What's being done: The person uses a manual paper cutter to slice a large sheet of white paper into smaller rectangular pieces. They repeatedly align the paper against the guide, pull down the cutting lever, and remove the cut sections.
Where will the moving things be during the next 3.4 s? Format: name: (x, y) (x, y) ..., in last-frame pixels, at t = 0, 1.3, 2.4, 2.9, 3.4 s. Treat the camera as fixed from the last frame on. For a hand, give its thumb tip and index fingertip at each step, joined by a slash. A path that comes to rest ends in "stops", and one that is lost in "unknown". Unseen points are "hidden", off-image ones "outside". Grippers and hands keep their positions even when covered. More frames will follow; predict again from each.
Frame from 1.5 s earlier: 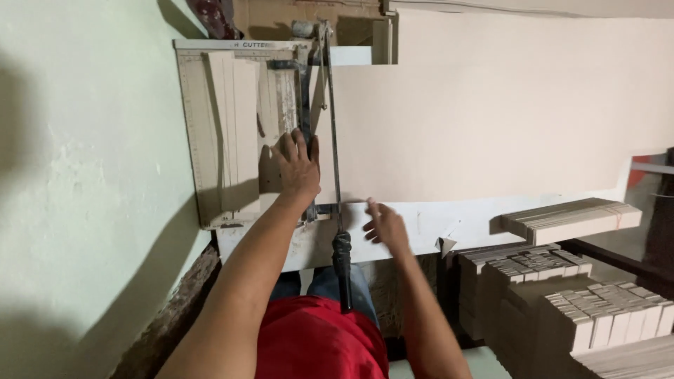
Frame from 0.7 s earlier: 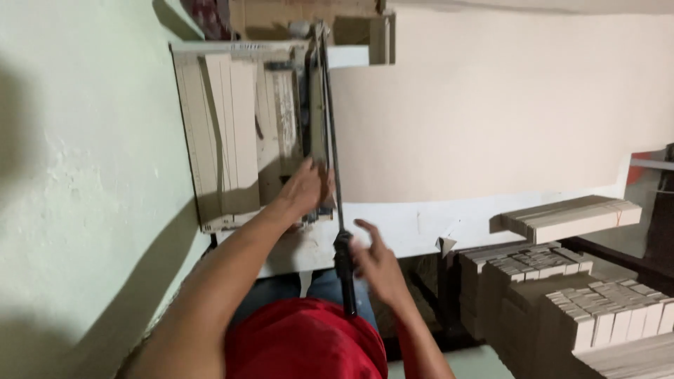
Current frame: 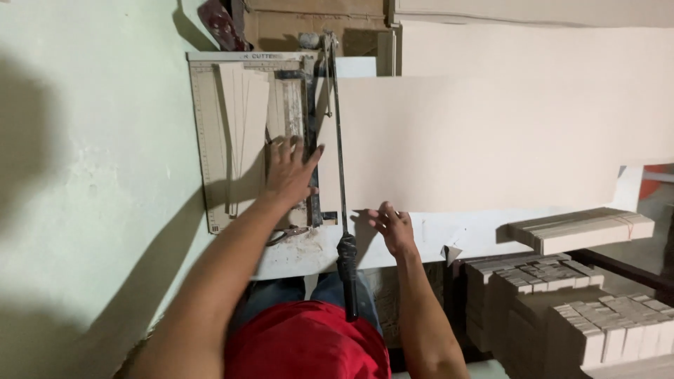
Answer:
large cream paper sheet: (469, 143) (483, 135) (461, 134) (472, 137) (472, 137)
black-handled cutter lever: (342, 192) (342, 192) (341, 182) (339, 175) (346, 192)
cream paper strip: hidden (290, 141) (252, 129) (252, 129) hidden
cream paper strip: hidden hidden hidden (326, 134) (256, 135)
left hand: (315, 189)/(320, 150) (311, 204)/(302, 209) (321, 190)/(322, 141) (326, 186)/(328, 144) (275, 205)/(278, 206)
right hand: (385, 203)/(383, 207) (409, 203)/(413, 207) (342, 236)/(357, 217) (329, 265)/(356, 231) (418, 205)/(422, 209)

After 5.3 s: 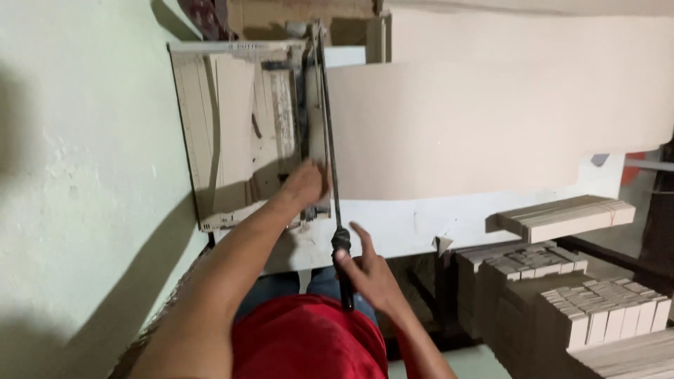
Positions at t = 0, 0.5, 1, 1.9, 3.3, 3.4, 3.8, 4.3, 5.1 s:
large cream paper sheet: (455, 131) (462, 138) (443, 132) (448, 130) (458, 132) (457, 141) (436, 139) (434, 135) (445, 136)
black-handled cutter lever: (334, 182) (333, 180) (333, 180) (328, 151) (331, 183) (331, 183) (331, 183) (329, 165) (331, 182)
cream paper strip: (315, 121) (240, 129) (241, 129) (241, 129) hidden hidden hidden hidden hidden
cream paper strip: hidden hidden hidden (315, 132) (232, 132) (225, 133) stops
left hand: (315, 157)/(318, 155) (247, 187)/(254, 186) (320, 187)/(315, 137) (313, 185)/(312, 136) (268, 191)/(270, 186) (278, 190)/(278, 182) (312, 183)/(310, 146) (309, 183)/(311, 137) (295, 203)/(285, 207)
right hand: (342, 247)/(353, 221) (416, 198)/(415, 206) (382, 193)/(380, 200) (329, 247)/(339, 216) (427, 191)/(423, 198) (428, 198)/(427, 209) (387, 199)/(386, 203) (321, 260)/(338, 224) (388, 209)/(384, 212)

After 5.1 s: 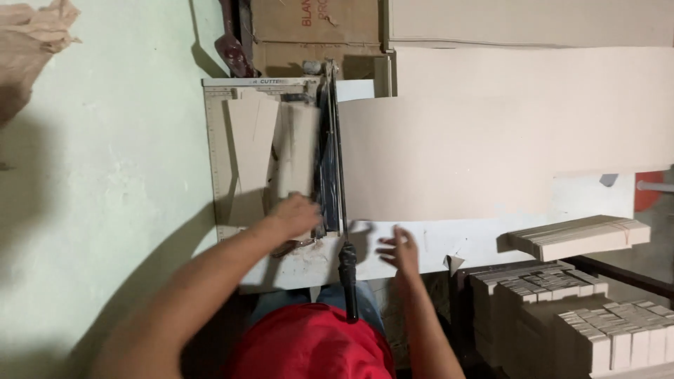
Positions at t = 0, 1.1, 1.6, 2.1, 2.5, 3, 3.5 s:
large cream paper sheet: (447, 157) (428, 155) (429, 157) (440, 159) (440, 162) (424, 155) (428, 155)
black-handled cutter lever: (343, 202) (343, 202) (337, 179) (343, 203) (341, 203) (341, 203) (338, 178)
cream paper strip: (298, 158) (256, 149) (256, 149) (256, 149) hidden hidden hidden
cream paper strip: hidden hidden hidden (328, 151) (233, 148) (235, 157) (235, 157)
left hand: (308, 220)/(300, 224) (330, 191)/(324, 147) (324, 197)/(323, 154) (331, 211)/(333, 199) (259, 209)/(265, 210) (329, 204)/(324, 159) (314, 199)/(324, 156)
right hand: (395, 226)/(393, 230) (390, 212)/(386, 220) (332, 265)/(347, 242) (356, 251)/(362, 234) (419, 216)/(419, 225) (384, 213)/(381, 224) (333, 263)/(346, 237)

